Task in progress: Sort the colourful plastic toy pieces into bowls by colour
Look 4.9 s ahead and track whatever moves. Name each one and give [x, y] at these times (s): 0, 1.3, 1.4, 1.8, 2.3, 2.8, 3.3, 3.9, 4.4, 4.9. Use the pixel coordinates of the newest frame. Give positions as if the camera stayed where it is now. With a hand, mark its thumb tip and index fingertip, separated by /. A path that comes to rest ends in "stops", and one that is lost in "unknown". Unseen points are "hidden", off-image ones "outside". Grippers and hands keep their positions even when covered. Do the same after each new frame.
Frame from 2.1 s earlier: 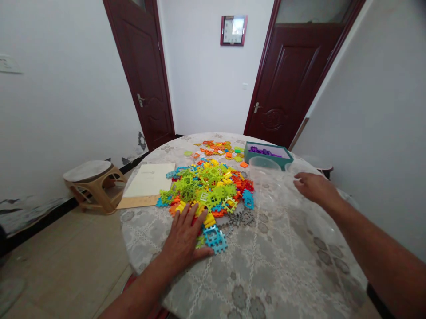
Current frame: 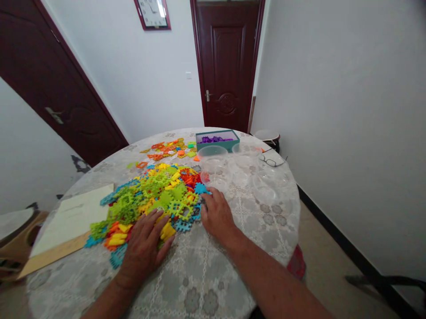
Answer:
teal cardboard box: [217, 142] [217, 142] [217, 142] [217, 142] [217, 142] [217, 142] [214, 143] [210, 125] [147, 170] [103, 193]
heap of purple toy pieces: [215, 139] [215, 139] [215, 139] [215, 139] [215, 139] [215, 139] [215, 139] [208, 124] [140, 163] hidden
left hand: [169, 234]/[170, 217] [165, 233]/[167, 220] [164, 232]/[166, 219] [162, 231]/[165, 220] [161, 232]/[164, 223] [158, 231]/[163, 225] [158, 231]/[162, 226] [156, 230]/[161, 228] [143, 225]/[132, 210] [130, 223]/[108, 214]
right hand: [203, 206]/[200, 197] [235, 154]/[227, 148] [233, 156]/[224, 151] [233, 158]/[230, 157] [224, 156]/[219, 156] [213, 155]/[214, 157] [228, 143]/[228, 143] [221, 128]/[223, 128] [161, 176]/[168, 172] [119, 196]/[130, 196]

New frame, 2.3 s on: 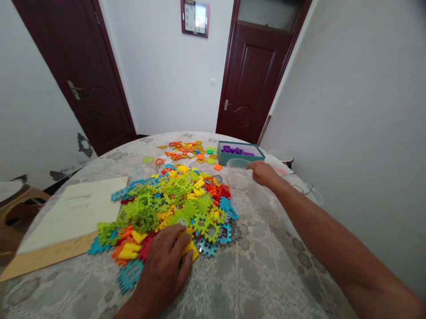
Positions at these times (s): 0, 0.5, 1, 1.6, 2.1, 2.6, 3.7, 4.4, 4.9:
teal cardboard box: [240, 154] [240, 154] [238, 154] [243, 136] [187, 174] [139, 192] hidden [187, 179] [175, 181]
heap of purple toy pieces: [237, 151] [237, 151] [237, 151] [239, 134] [181, 163] hidden hidden [209, 218] [198, 225]
left hand: [186, 251]/[191, 239] [184, 250]/[191, 242] [182, 249]/[187, 243] [181, 247]/[187, 245] [170, 238]/[162, 218] [153, 233]/[132, 217] [165, 233]/[152, 215] [168, 234]/[152, 215] [160, 238]/[149, 215]
right hand: [254, 172]/[246, 170] [243, 169]/[240, 170] [254, 158]/[252, 158] [256, 142]/[256, 142] [212, 187]/[216, 182] [166, 202]/[175, 204] unknown

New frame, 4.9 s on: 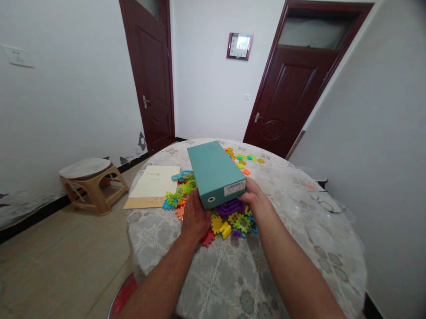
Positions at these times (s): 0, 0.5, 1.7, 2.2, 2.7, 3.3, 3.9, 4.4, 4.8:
teal cardboard box: [216, 173] [221, 165] [310, 118] [286, 111] [277, 146] [276, 161] [272, 166] [272, 165] [277, 168]
heap of purple toy pieces: [230, 208] [226, 182] stops
right hand: [233, 177]/[229, 175] [236, 170]/[230, 168] [313, 152]/[314, 139] [287, 144]/[286, 138] [286, 157]/[284, 159] [284, 168]/[281, 168] [285, 172]/[279, 173] [283, 170]/[278, 166] [275, 174]/[269, 172]

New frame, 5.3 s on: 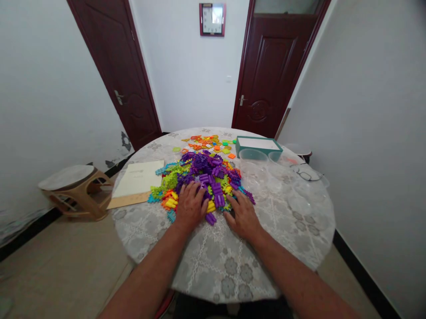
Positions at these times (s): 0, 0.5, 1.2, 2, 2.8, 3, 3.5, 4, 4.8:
grey gear piece: hidden hidden hidden hidden [224, 187] [222, 190] [226, 206] stops
left hand: [207, 200]/[208, 190] [186, 201]/[178, 187] [205, 215]/[192, 190] [204, 188]/[207, 179] [215, 197]/[217, 186] [215, 198]/[217, 186] [213, 194]/[215, 189] [209, 190]/[208, 188] [208, 190]/[208, 184]
right hand: [226, 212]/[227, 197] [230, 205]/[227, 195] [217, 197]/[216, 186] [225, 192]/[222, 181] [228, 187]/[228, 184] [225, 188]/[225, 187] [233, 188]/[232, 190] [225, 198]/[221, 195] [226, 192]/[227, 191]

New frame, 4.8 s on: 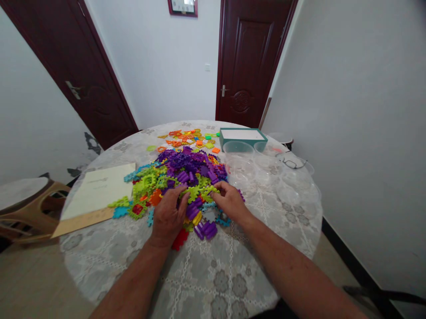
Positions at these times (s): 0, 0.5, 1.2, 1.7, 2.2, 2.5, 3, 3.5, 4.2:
bunch of lime green gear pieces: [202, 192] [205, 192] [206, 198] [221, 189] [216, 198] [216, 198] [217, 193] [207, 193] [208, 195]
left hand: [189, 196]/[187, 188] [193, 200]/[197, 190] [199, 206]/[201, 193] [195, 202]/[196, 197] [197, 198]/[192, 196] [191, 193]/[189, 197] [193, 189]/[194, 197] [212, 203]/[205, 200] [206, 201]/[203, 200]
right hand: [211, 194]/[212, 192] [207, 195]/[210, 193] [206, 201]/[207, 196] [222, 190]/[221, 190] [219, 196]/[218, 198] [217, 198]/[217, 197] [215, 197]/[215, 193] [211, 200]/[207, 187] [213, 199]/[211, 196]

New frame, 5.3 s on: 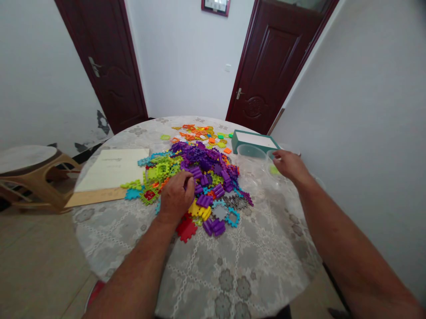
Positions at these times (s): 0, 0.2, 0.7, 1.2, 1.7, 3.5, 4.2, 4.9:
left hand: [192, 180]/[194, 178] [200, 185]/[202, 183] [202, 187]/[204, 184] [199, 184]/[201, 182] [193, 180]/[196, 179] [193, 181]/[196, 179] [207, 191]/[210, 188] [222, 214]/[221, 215]
right hand: [274, 161]/[270, 156] [239, 183]/[231, 168] [231, 195]/[225, 186] [224, 236]/[211, 224] [207, 234]/[208, 223] [257, 128]/[257, 121] [235, 222]/[234, 214] [238, 208]/[236, 199]

